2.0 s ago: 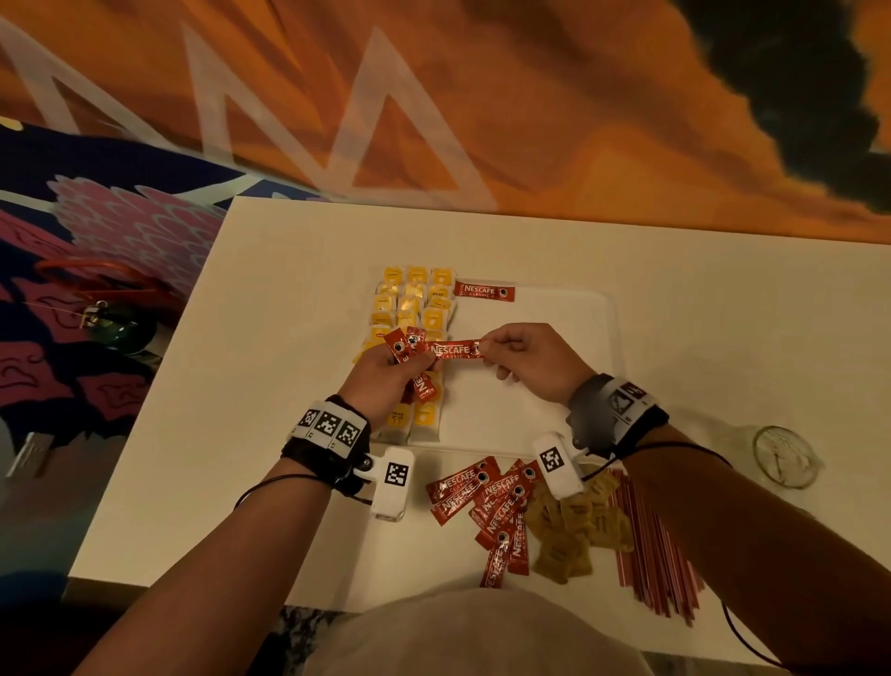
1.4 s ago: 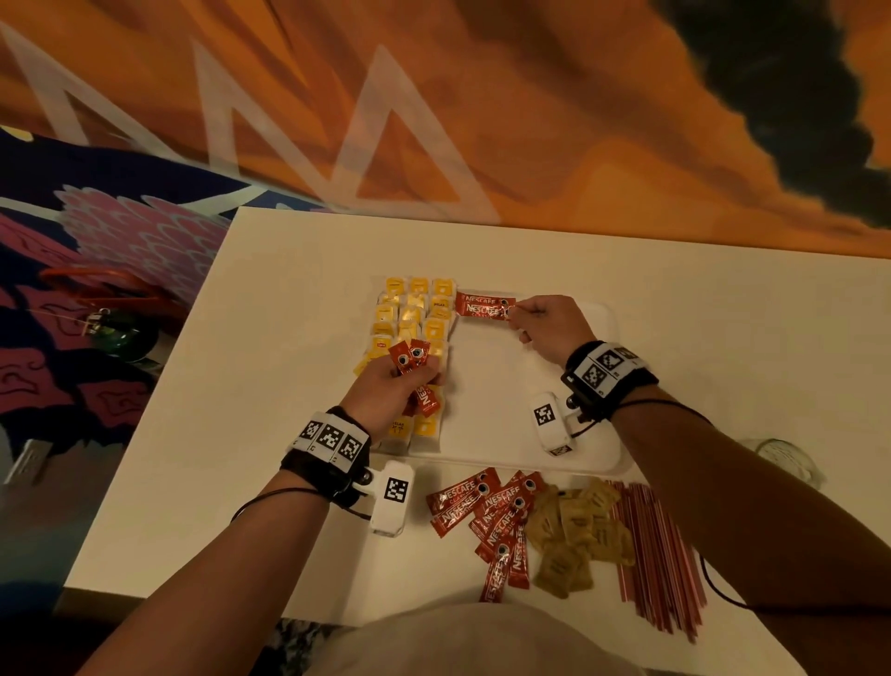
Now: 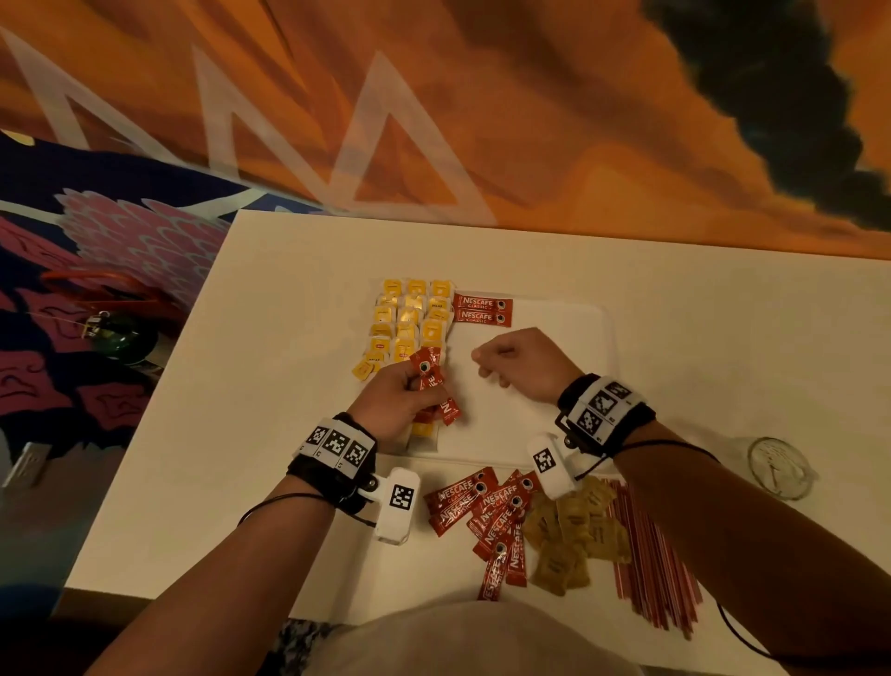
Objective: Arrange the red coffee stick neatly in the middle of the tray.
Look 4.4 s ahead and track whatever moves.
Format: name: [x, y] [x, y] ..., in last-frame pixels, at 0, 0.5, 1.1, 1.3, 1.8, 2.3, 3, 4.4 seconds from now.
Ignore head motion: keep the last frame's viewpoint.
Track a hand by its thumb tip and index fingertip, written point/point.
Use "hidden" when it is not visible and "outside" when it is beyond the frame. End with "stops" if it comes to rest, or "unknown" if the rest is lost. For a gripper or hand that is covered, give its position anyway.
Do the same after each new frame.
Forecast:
red Nescafe coffee stick: [441, 396] [455, 385] [471, 374] [484, 381] [470, 371] [484, 333] stops
red Nescafe coffee stick: [425, 374] [417, 373] [444, 388] [440, 374] [421, 362] [425, 378] [437, 372] [487, 348]
left hand: [447, 393]/[445, 384] [440, 366]/[439, 380] [476, 401]/[466, 408] [469, 376]/[463, 385] [448, 363]/[450, 372] [430, 401]/[446, 371] [435, 388]/[440, 382] [453, 423]/[453, 420]
right hand: [477, 351]/[477, 365] [467, 391]/[463, 396] [475, 366]/[473, 367] [482, 369]/[475, 368] [499, 371]/[493, 374] [519, 330]/[514, 330] [508, 318]/[521, 321] [517, 354]/[517, 353]

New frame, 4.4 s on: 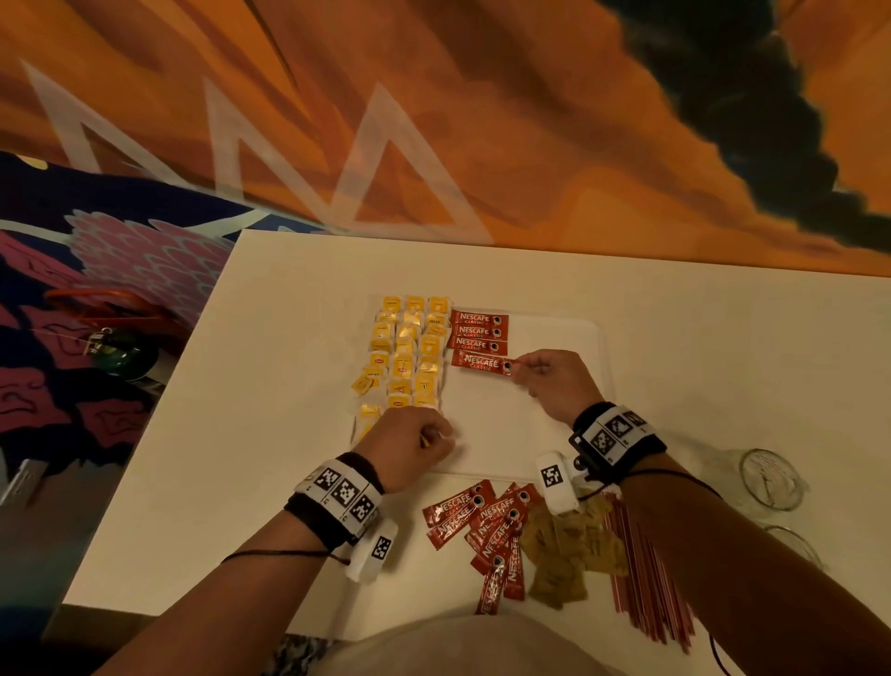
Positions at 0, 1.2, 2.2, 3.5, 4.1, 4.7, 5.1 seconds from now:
red Nescafe coffee stick: hidden hidden [484, 523] [474, 452] [480, 380] [476, 370] [476, 373]
red Nescafe coffee stick: hidden hidden hidden [467, 434] [435, 422] [436, 430] [445, 425]
red Nescafe coffee stick: hidden hidden [460, 488] [426, 426] [381, 419] stops
left hand: [451, 437]/[450, 434] [464, 499]/[454, 491] [470, 502]/[456, 506] [455, 436]/[456, 443] [410, 421]/[414, 432] [411, 430]/[415, 444] [414, 427]/[420, 439]
right hand: [513, 368]/[513, 368] [485, 438]/[486, 428] [499, 522]/[504, 519] [511, 438]/[499, 441] [502, 381]/[507, 381] [495, 368]/[501, 374] [494, 366]/[501, 379]

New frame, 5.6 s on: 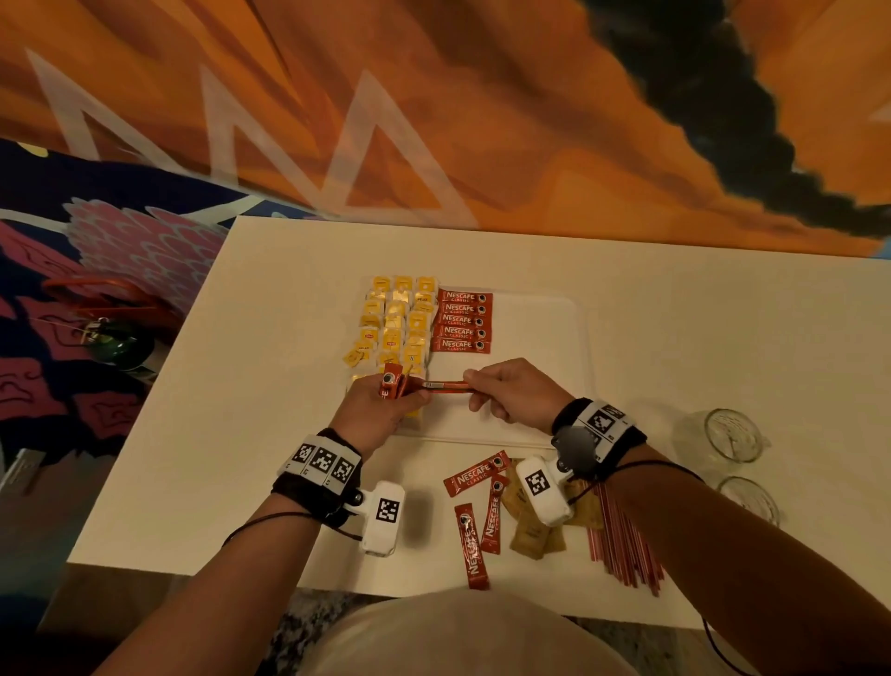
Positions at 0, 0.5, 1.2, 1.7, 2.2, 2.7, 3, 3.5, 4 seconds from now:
red Nescafe coffee stick: [443, 386] [453, 392] [459, 360] stops
red Nescafe coffee stick: [391, 382] [395, 380] [409, 400] [413, 406] [436, 406] [450, 400] [461, 372] stops
red Nescafe coffee stick: [402, 386] [405, 383] hidden hidden hidden hidden hidden [405, 403] [417, 405]
left hand: [425, 391]/[424, 389] [425, 386]/[428, 381] [409, 423]/[417, 417] [414, 430]/[417, 428] [439, 421]/[439, 424] [428, 399]/[431, 405] [413, 401]/[418, 412] [409, 418]/[420, 417] [414, 420]/[420, 429]
right hand: [468, 369]/[467, 395] [483, 389]/[476, 384] [478, 360]/[480, 371] [476, 350]/[496, 372] [458, 382]/[453, 390] [477, 392]/[472, 392] [492, 372]/[489, 372] [485, 377]/[482, 382] [482, 361]/[487, 378]

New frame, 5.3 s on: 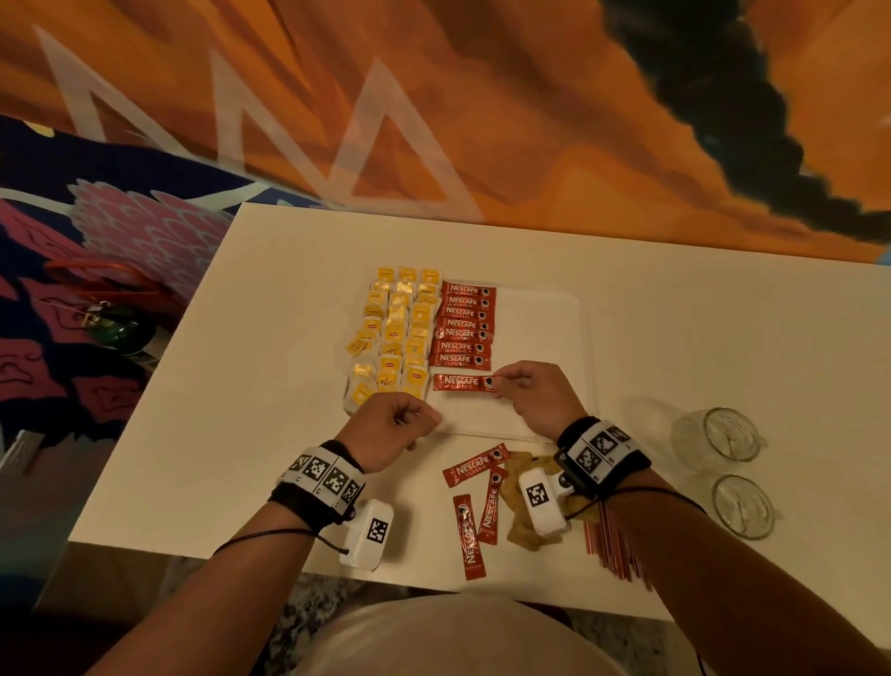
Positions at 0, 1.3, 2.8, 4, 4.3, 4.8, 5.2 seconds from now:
red Nescafe coffee stick: [468, 537] [468, 537] [468, 537] [447, 449] [447, 430] [452, 422] [454, 400]
red Nescafe coffee stick: [491, 506] [491, 506] [430, 465] [397, 427] [401, 414] [404, 402] [392, 391]
red Nescafe coffee stick: [475, 464] [478, 464] [421, 445] [392, 427] [396, 413] [399, 400] [386, 391]
left hand: [433, 418]/[436, 422] [474, 468]/[469, 456] [433, 465]/[425, 475] [430, 444]/[433, 446] [433, 424]/[433, 426] [433, 415]/[435, 416] [411, 406]/[419, 401]
right hand: [496, 380]/[494, 379] [495, 483]/[482, 472] [453, 464]/[451, 458] [464, 444]/[459, 443] [472, 421]/[467, 419] [486, 419]/[480, 428] [493, 400]/[487, 403]

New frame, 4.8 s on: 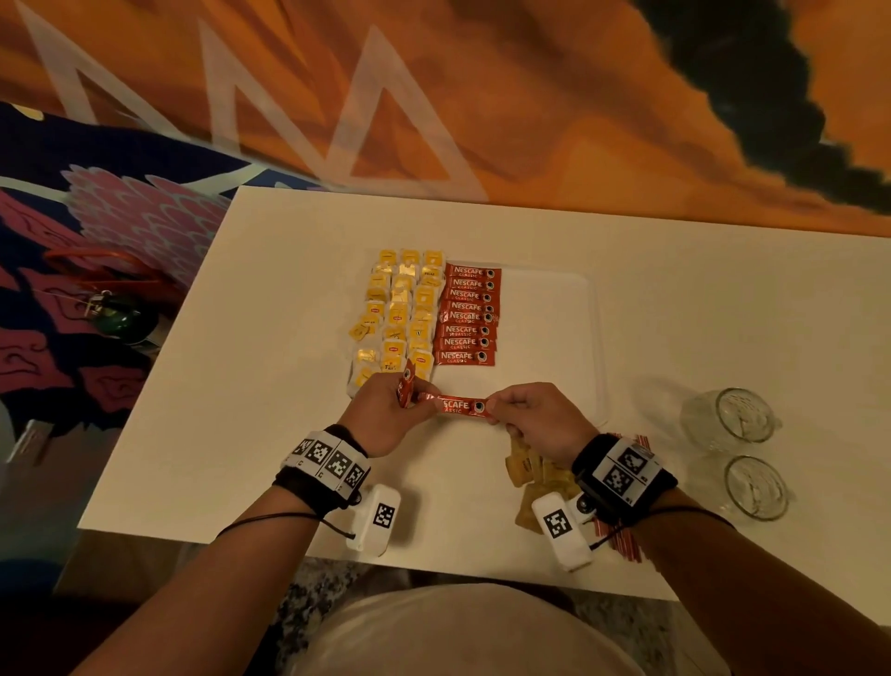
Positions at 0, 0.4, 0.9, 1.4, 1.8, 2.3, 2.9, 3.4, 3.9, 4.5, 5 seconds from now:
red Nescafe coffee stick: [458, 406] [460, 384] [463, 373] stops
red Nescafe coffee stick: [409, 386] [397, 376] [405, 405] [429, 403] [444, 401] [453, 407] [462, 388] stops
red Nescafe coffee stick: [404, 385] [391, 376] [391, 392] [387, 392] [401, 390] [409, 386] [407, 374] [399, 399] [434, 404] [458, 404] [461, 403]
left hand: [439, 399]/[441, 400] [417, 390]/[425, 385] [402, 418]/[421, 404] [422, 415]/[419, 401] [433, 412]/[430, 400] [436, 406]/[439, 394] [417, 374]/[402, 400] [385, 400]/[408, 406] [421, 408]/[433, 404] [432, 401]/[435, 403] [408, 403]/[414, 402]
right hand: [492, 402]/[487, 412] [499, 383]/[494, 386] [493, 375]/[488, 379] [488, 362]/[495, 369] [461, 390]/[459, 393] [481, 398]/[479, 415] [486, 389]/[486, 387] [478, 382]/[487, 394] [475, 378]/[483, 394] [489, 402]/[485, 399] [495, 400]/[490, 400]

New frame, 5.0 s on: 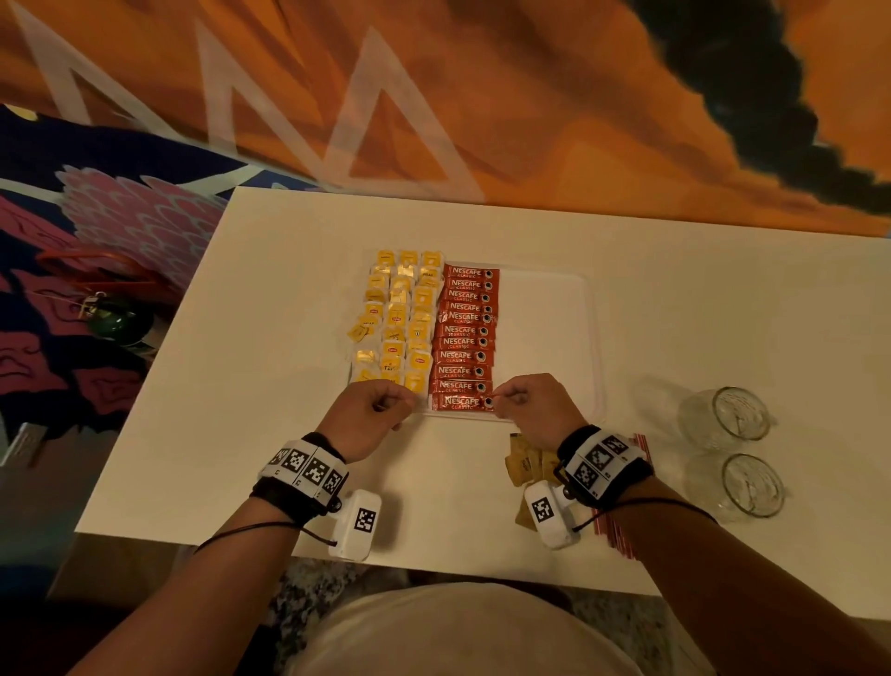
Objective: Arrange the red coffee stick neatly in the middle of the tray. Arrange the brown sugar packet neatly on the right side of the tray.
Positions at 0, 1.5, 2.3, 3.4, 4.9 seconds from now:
bunch of brown sugar packets: [532, 464] [562, 465] [575, 467] [568, 437] [498, 390]
left hand: [408, 403]/[413, 402] [530, 466]/[520, 441] [554, 470]/[543, 450] [534, 425]/[545, 423] [498, 386]/[493, 394]
right hand: [494, 400]/[489, 400] [572, 458]/[570, 432] [573, 490]/[600, 480] [563, 436]/[562, 426] [514, 368]/[510, 362]

